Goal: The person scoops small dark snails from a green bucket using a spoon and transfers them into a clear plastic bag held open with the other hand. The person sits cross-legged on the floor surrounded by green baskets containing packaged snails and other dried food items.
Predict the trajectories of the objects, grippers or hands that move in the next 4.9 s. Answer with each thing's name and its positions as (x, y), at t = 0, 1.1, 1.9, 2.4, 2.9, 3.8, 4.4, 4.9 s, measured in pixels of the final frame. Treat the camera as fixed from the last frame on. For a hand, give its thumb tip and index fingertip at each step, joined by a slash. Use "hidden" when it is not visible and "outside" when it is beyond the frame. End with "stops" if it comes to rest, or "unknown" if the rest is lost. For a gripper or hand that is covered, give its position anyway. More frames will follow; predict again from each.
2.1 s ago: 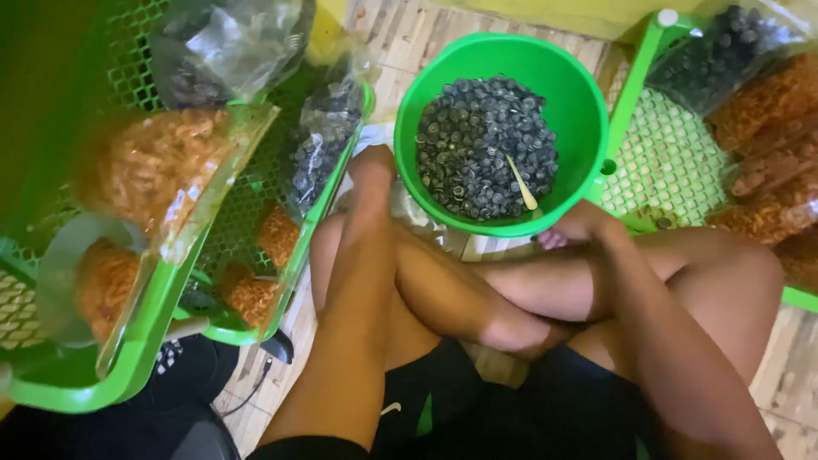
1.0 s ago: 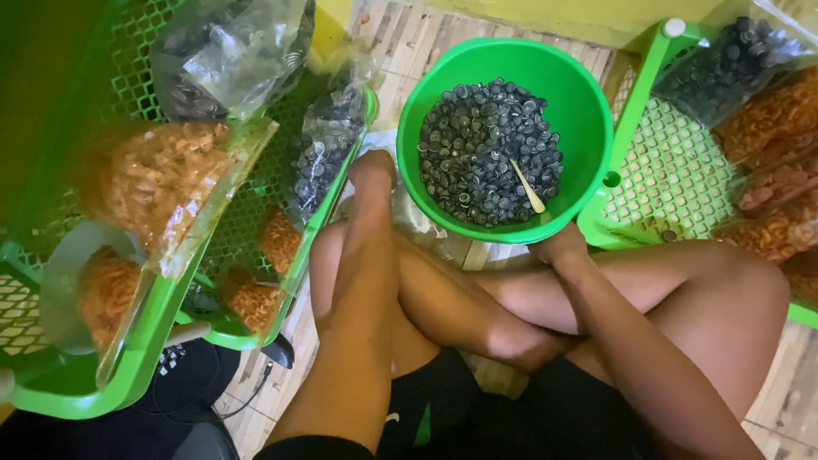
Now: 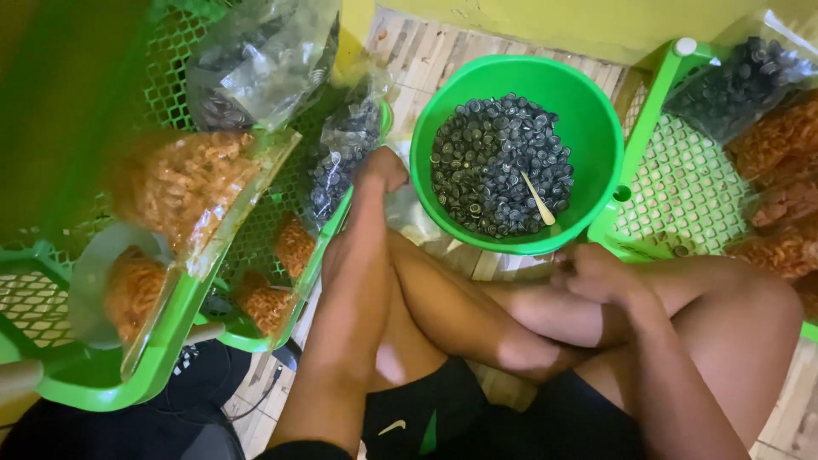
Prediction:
green plastic bucket: (516, 153) (521, 184) (515, 193) stops
small clear plastic bag: (409, 198) (498, 188) (548, 172) (550, 161) (537, 166) (563, 173) (555, 183) (546, 189)
left hand: (403, 174)/(399, 175) (446, 162)/(446, 163) (514, 194)/(513, 193) (511, 182)/(508, 178) (508, 178)/(508, 171) (538, 222)/(548, 214) (529, 210)/(540, 206) (530, 223)/(528, 218)
right hand: (561, 277)/(554, 270) (507, 290)/(505, 287) (495, 353)/(493, 327) unknown

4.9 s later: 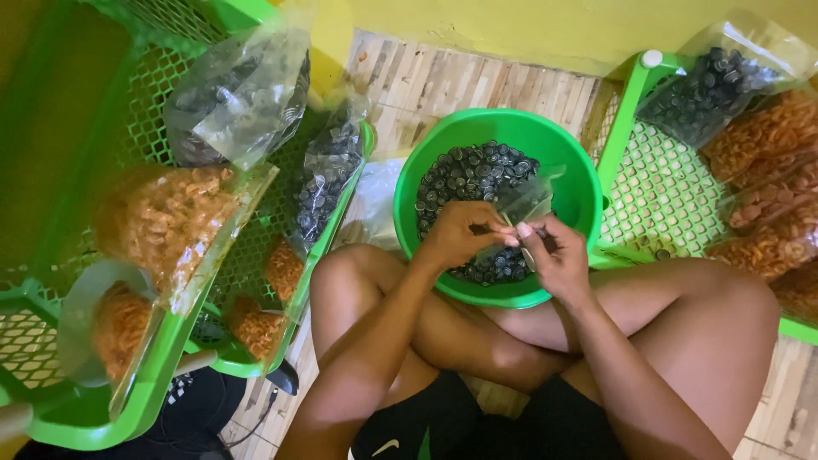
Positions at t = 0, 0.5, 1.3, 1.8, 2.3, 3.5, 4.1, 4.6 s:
small clear plastic bag: (527, 203) (527, 197) (526, 196) (526, 189) (526, 198) (535, 212) (547, 244) (527, 236)
left hand: (512, 237)/(510, 232) (515, 241)/(501, 240) (514, 224)/(495, 236) (515, 229)/(506, 237) (510, 227)/(495, 245) (548, 273)/(563, 202) (537, 281)/(535, 187) (472, 200)/(474, 186)
right hand: (519, 228)/(518, 239) (521, 235)/(525, 241) (524, 219)/(532, 230) (535, 219)/(538, 233) (531, 216)/(545, 214) (553, 201)/(564, 226) (550, 240)/(558, 228) (560, 233)/(576, 226)

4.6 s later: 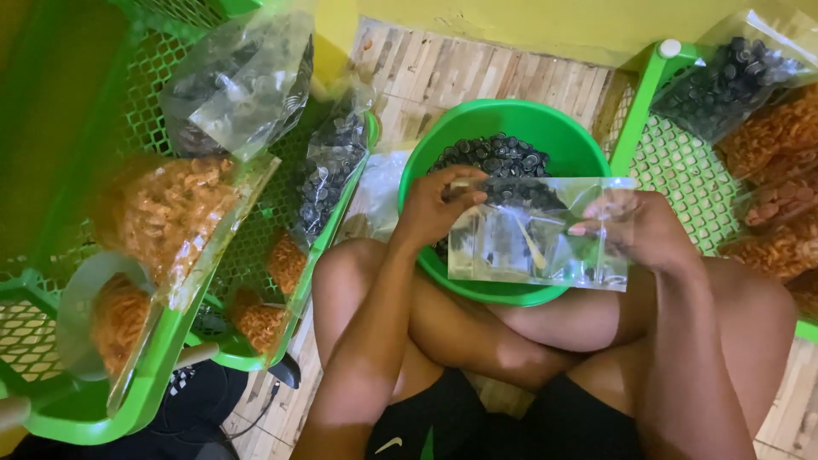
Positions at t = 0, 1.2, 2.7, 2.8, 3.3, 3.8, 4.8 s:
small clear plastic bag: (539, 233) (503, 220) (470, 207) (463, 200) (460, 193) (455, 198) (451, 199)
metal spoon: (529, 243) (529, 243) (529, 243) (529, 243) (523, 214) (523, 199) (553, 208)
left hand: (483, 195)/(484, 180) (540, 298)/(578, 205) (512, 262)/(516, 152) (505, 253)/(503, 146) (496, 238)/(489, 137) (493, 244)/(496, 150) (494, 244)/(497, 160)
right hand: (573, 230)/(590, 223) (556, 228)/(550, 236) (558, 211)/(565, 203) (544, 229)/(547, 218) (530, 236)/(528, 224) (537, 206)/(527, 201) (576, 217)/(580, 214)

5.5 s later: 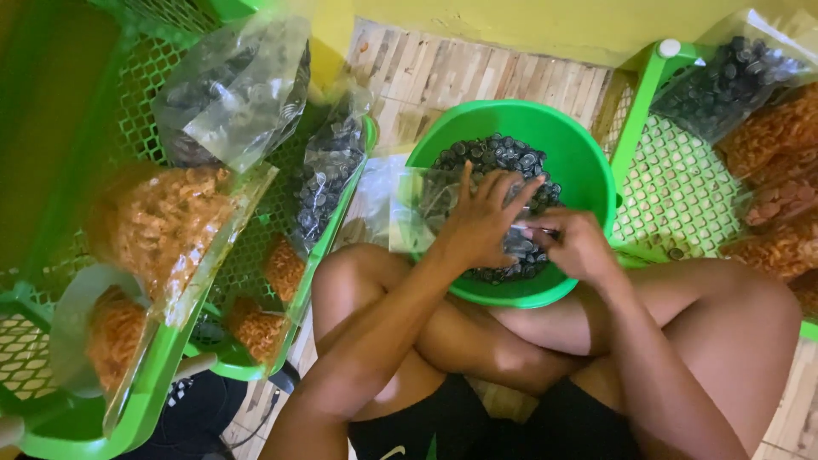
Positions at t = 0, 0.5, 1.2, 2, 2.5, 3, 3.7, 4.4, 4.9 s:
small clear plastic bag: (463, 212) (474, 206) (480, 204) (490, 210) (490, 222) (492, 195) (487, 208) (491, 201) (477, 195)
metal spoon: (521, 225) hidden hidden hidden hidden hidden hidden (544, 216) (635, 186)
left hand: (511, 262)/(541, 181) (521, 254)/(568, 202) (535, 242)/(578, 221) (517, 229)/(560, 189) (522, 239)/(560, 187) (524, 241)/(575, 191) (522, 260)/(556, 182) (512, 239)/(526, 167) (508, 230)/(515, 166)
right hand: (528, 236)/(516, 229) (540, 224)/(532, 226) (531, 227)/(523, 233) (537, 236)/(532, 232) (532, 243)/(524, 235) (553, 217)/(549, 214) (529, 226)/(528, 219) (563, 223)/(558, 213) (692, 168)/(681, 176)

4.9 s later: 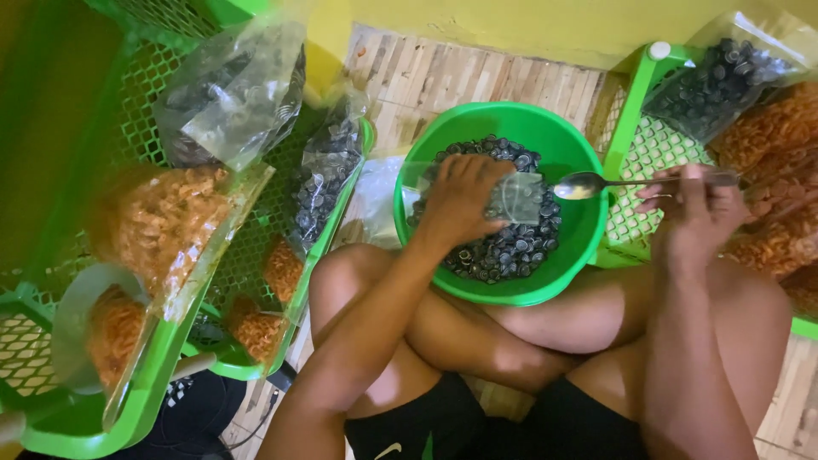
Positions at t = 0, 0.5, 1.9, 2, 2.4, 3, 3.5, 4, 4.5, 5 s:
small clear plastic bag: (473, 194) (454, 196) (446, 177) (438, 176) (471, 202) (462, 190) (466, 192) (463, 187) (450, 182) (470, 204)
metal spoon: (626, 183) (560, 201) (534, 226) (539, 223) (531, 215) (572, 205) (564, 211) (556, 217) (548, 223) (532, 207)
left hand: (504, 228)/(510, 165) (473, 241)/(476, 170) (464, 218)/(469, 145) (459, 216)/(460, 145) (492, 240)/(508, 168) (486, 226)/(494, 159) (489, 223)/(501, 159) (486, 221)/(490, 158) (476, 220)/(469, 145) (497, 243)/(506, 172)
right hand: (683, 164)/(672, 173) (555, 203)/(553, 195) (533, 227)/(531, 223) (551, 225)/(549, 220) (553, 225)/(540, 215) (601, 214)/(597, 213) (536, 227)/(538, 235) (514, 249)/(503, 249) (564, 226)/(554, 222) (555, 219)/(541, 216)

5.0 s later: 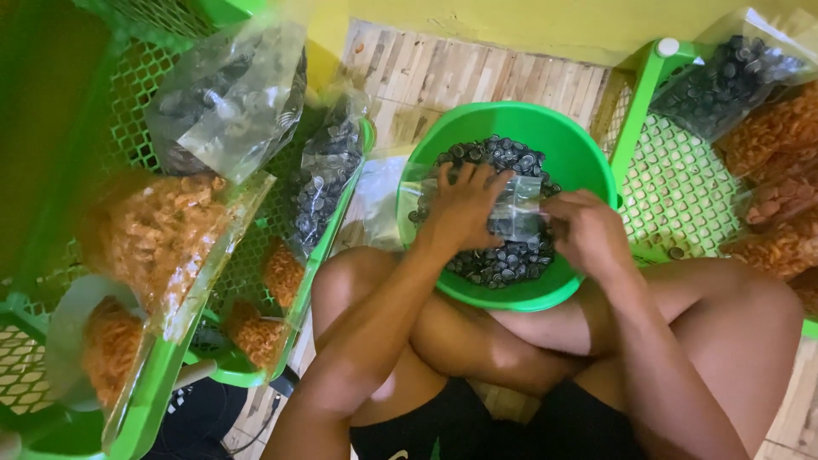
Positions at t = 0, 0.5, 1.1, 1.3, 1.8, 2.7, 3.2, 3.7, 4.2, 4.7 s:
small clear plastic bag: (473, 204) (466, 195) (466, 189) (467, 190) (459, 187) (460, 192) (463, 186) (466, 193) (463, 191) (455, 189)
metal spoon: (537, 208) (577, 220) (532, 234) (519, 238) (535, 238) (561, 198) (546, 214) (532, 229) (518, 243) (587, 217)
left hand: (501, 244)/(511, 172) (494, 230)/(498, 159) (491, 222)/(495, 157) (491, 222)/(496, 158) (484, 225)/(482, 153) (483, 227)/(488, 160) (484, 221)/(488, 155) (486, 232)/(497, 164) (486, 226)/(492, 159) (481, 229)/(484, 155)
right hand: (561, 221)/(546, 217) (606, 229)/(600, 236) (533, 232)/(534, 243) (529, 246)/(526, 248) (548, 236)/(535, 231) (584, 213)/(578, 203) (560, 226)/(559, 230) (540, 238)/(539, 235) (530, 245)/(517, 247) (609, 216)/(600, 212)

